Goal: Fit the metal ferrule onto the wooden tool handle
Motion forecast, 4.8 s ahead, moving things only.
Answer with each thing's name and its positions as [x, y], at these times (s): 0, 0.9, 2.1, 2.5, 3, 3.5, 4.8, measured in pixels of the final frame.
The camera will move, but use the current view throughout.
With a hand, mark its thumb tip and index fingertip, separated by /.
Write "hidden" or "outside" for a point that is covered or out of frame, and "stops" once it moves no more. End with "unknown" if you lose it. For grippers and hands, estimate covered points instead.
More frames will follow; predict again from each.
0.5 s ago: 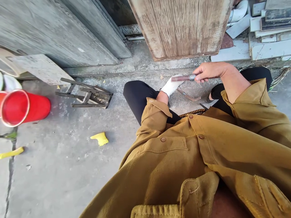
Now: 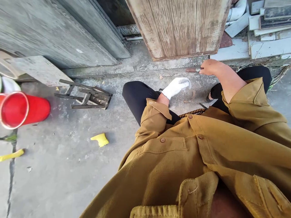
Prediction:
wooden handle with coiled metal ferrule: [196, 70] [194, 61] [196, 79] [187, 72] [195, 67] [186, 68] hidden
rusty curved metal tool blade: [187, 93] [190, 93] [184, 95] [179, 102] [187, 92] hidden [188, 97]
left hand: [192, 84]/[190, 88] [195, 85]/[191, 89] [192, 82]/[188, 86] [188, 80]/[186, 84] [193, 84]/[190, 88] unknown
right hand: [194, 78]/[202, 72] [190, 68]/[199, 66] [193, 86]/[202, 78] [193, 78]/[199, 79] [192, 75]/[204, 69] [193, 75]/[196, 76] unknown

